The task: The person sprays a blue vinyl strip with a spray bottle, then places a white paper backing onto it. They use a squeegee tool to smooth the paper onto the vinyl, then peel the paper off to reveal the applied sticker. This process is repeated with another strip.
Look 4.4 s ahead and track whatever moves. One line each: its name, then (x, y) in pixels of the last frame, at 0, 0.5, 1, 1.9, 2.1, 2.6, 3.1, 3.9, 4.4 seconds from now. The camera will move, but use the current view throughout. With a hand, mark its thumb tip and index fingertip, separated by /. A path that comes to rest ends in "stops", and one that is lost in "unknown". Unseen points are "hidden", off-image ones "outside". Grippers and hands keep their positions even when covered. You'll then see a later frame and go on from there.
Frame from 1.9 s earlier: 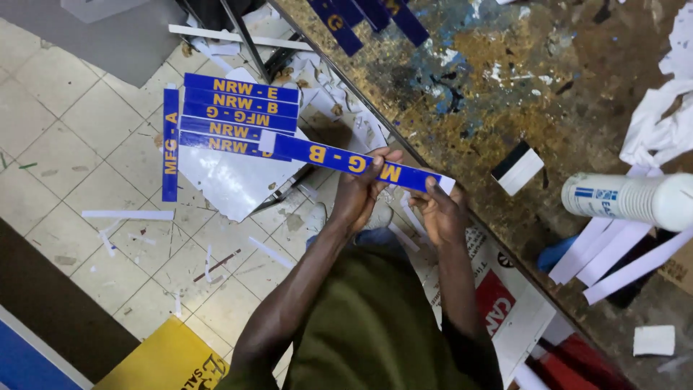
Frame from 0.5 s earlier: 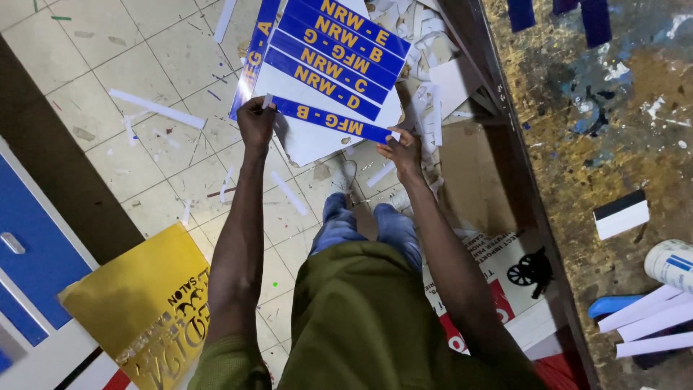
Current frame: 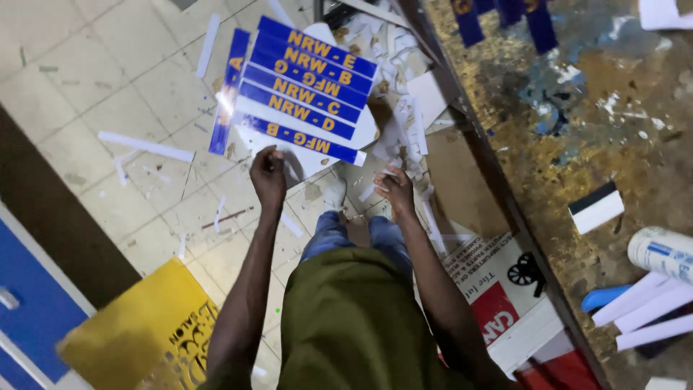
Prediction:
blue NRW - A strip: (540, 24) (540, 24) (540, 24) outside outside (562, 53) (578, 84) (584, 108) (607, 130)
left hand: (279, 153)/(275, 146) (447, 198)/(456, 188) (529, 176)/(537, 144) (477, 65)/(472, 34) (495, 66)/(497, 48) (563, 85)/(557, 80) (582, 111)/(578, 106) (604, 85)/(600, 85) (559, 62)/(573, 71)
right hand: (382, 174)/(387, 167) (430, 184)/(421, 177) (533, 176)/(523, 155) (532, 43)/(567, 7) (520, 42)/(548, 16) (623, 111)/(616, 100) (660, 136)/(639, 125) (662, 166)/(632, 155) (692, 178)/(663, 169)

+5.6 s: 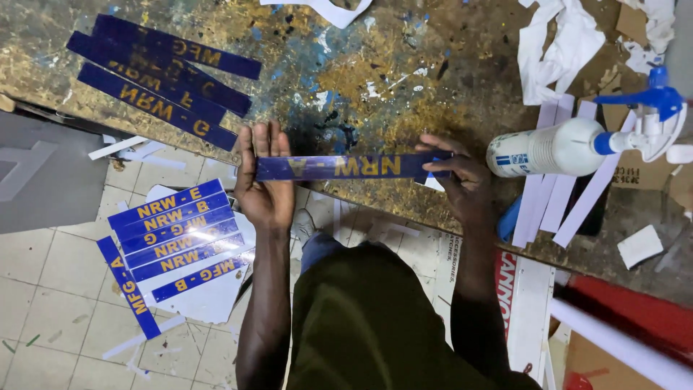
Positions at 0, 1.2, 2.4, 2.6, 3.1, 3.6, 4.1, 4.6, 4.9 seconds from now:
blue NRW - A strip: (352, 167) (363, 155) (355, 144) (343, 142) (346, 143) (359, 139) (369, 133) (372, 130) (367, 120)
left hand: (247, 155)/(245, 129) (277, 159)/(283, 130) (272, 145)/(281, 134) (260, 146)/(267, 136) (271, 150)/(269, 143) (287, 124)/(282, 104) (412, 182)/(424, 143) (350, 151)/(325, 115) (318, 147)/(284, 114)
right hand: (429, 170)/(424, 168) (437, 147)/(437, 122) (435, 154)/(432, 146) (421, 150)/(421, 138) (419, 144)/(424, 132) (433, 146)/(435, 136) (440, 151)/(441, 140) (442, 140)/(442, 130) (441, 120)/(441, 110)

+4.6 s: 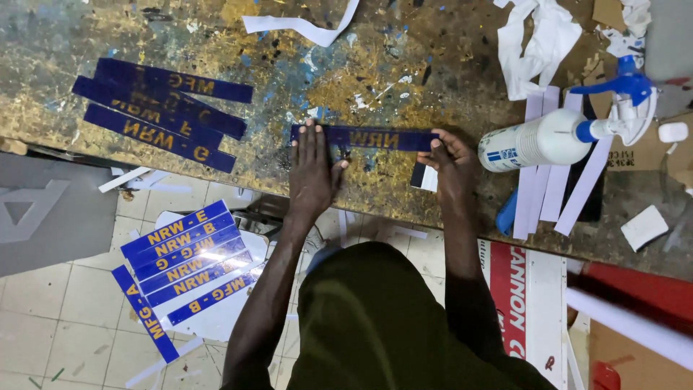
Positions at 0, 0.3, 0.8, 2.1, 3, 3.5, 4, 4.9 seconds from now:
blue NRW - A strip: (366, 138) (361, 128) (362, 121) (372, 125) (363, 127) (361, 127) (356, 128) (347, 130)
white spray bottle with blue trigger: (544, 141) (544, 141) (544, 141) (514, 200) (437, 237) (448, 239) (426, 241) (374, 251)
left hand: (347, 160)/(320, 128) (316, 159)/(281, 131) (431, 206)/(412, 146) (381, 151)/(365, 120) (422, 150)/(415, 116) (437, 150)/(421, 117) (375, 162)/(356, 128) (318, 159)/(293, 130)
right hand: (435, 140)/(435, 131) (432, 121)/(432, 112) (417, 129)/(364, 108) (534, 152)/(514, 157) (462, 181)/(441, 183) (472, 179)/(445, 185) (442, 187)/(425, 191) (367, 195)/(354, 202)

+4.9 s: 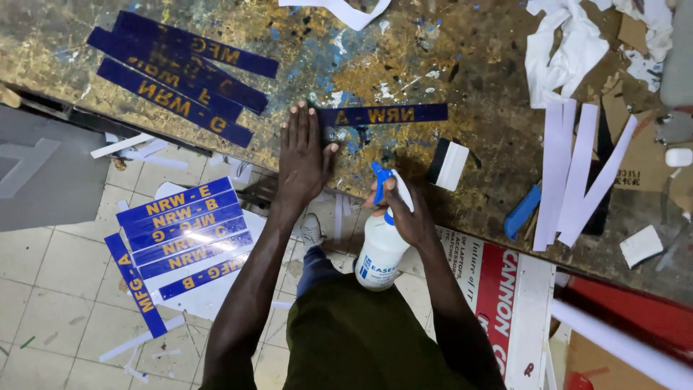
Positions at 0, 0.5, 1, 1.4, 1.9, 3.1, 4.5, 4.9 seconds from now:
white spray bottle with blue trigger: (383, 241) (419, 247) (444, 244) (426, 238) (442, 242) (428, 245) (564, 172) (545, 172)
left hand: (337, 142)/(314, 110) (399, 150)/(380, 113) (344, 143)/(317, 112) (328, 142)/(309, 114) (375, 144)/(352, 114) (390, 152)/(378, 120) (511, 211)/(512, 198) (489, 217)/(487, 194)
right hand: (386, 183)/(370, 189) (431, 186)/(413, 194) (450, 193)/(437, 201) (419, 189)/(410, 200) (462, 192)/(443, 195) (433, 199)/(418, 200) (595, 158)/(627, 125) (586, 237)/(591, 201)

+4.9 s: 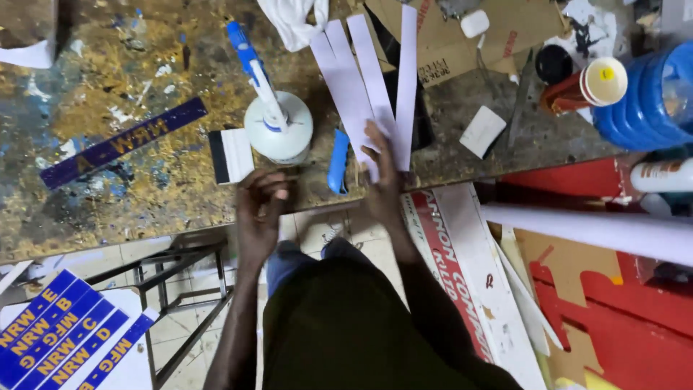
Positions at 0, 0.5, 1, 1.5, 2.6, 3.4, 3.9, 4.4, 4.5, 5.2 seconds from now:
white paper-backed strip: (406, 87) (407, 87) (409, 88) (368, 187) (350, 210) (266, 250) (290, 254) (249, 280) (240, 284) (266, 266)
left hand: (281, 192)/(262, 171) (156, 222)/(173, 209) (356, 212)/(363, 201) (349, 212)/(358, 191) (335, 234)/(334, 202) (257, 252)/(259, 246) (299, 250)/(301, 245) (264, 271)/(260, 267) (252, 275)/(249, 272) (284, 259)/(288, 254)
right hand: (363, 170)/(370, 124) (389, 159)/(414, 140) (401, 166)/(423, 146) (337, 229)/(332, 230) (344, 222)/(349, 209) (281, 253)/(282, 247) (314, 248)/(305, 250) (271, 267)/(257, 271) (260, 270)/(247, 277) (294, 261)/(281, 262)

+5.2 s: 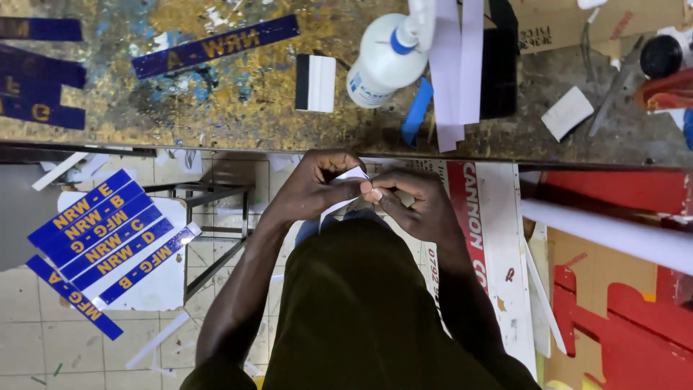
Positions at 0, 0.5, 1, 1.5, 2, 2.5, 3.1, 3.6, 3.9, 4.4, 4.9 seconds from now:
white paper-backed strip: (344, 188) (339, 196) (306, 193) (340, 190) (327, 192) (339, 197) (337, 164) (296, 151) (308, 132) (334, 126) (298, 119)
left hand: (367, 184)/(369, 181) (355, 196)/(356, 192) (323, 187)/(324, 183) (362, 183)/(366, 179) (340, 190)/(333, 170) (341, 188)/(336, 172) (307, 159)/(316, 160) (197, 156)/(206, 152) (160, 121)/(169, 119) (148, 131)/(151, 134) (173, 135)/(181, 137)
right hand: (377, 188)/(363, 186) (370, 197)/(360, 198) (337, 189)/(324, 192) (369, 188)/(360, 193) (349, 187)/(344, 194) (344, 178)/(335, 183) (368, 168)/(363, 173) (390, 145)/(387, 147) (434, 146)/(437, 148) (503, 124)/(500, 130) (455, 109)/(455, 113)

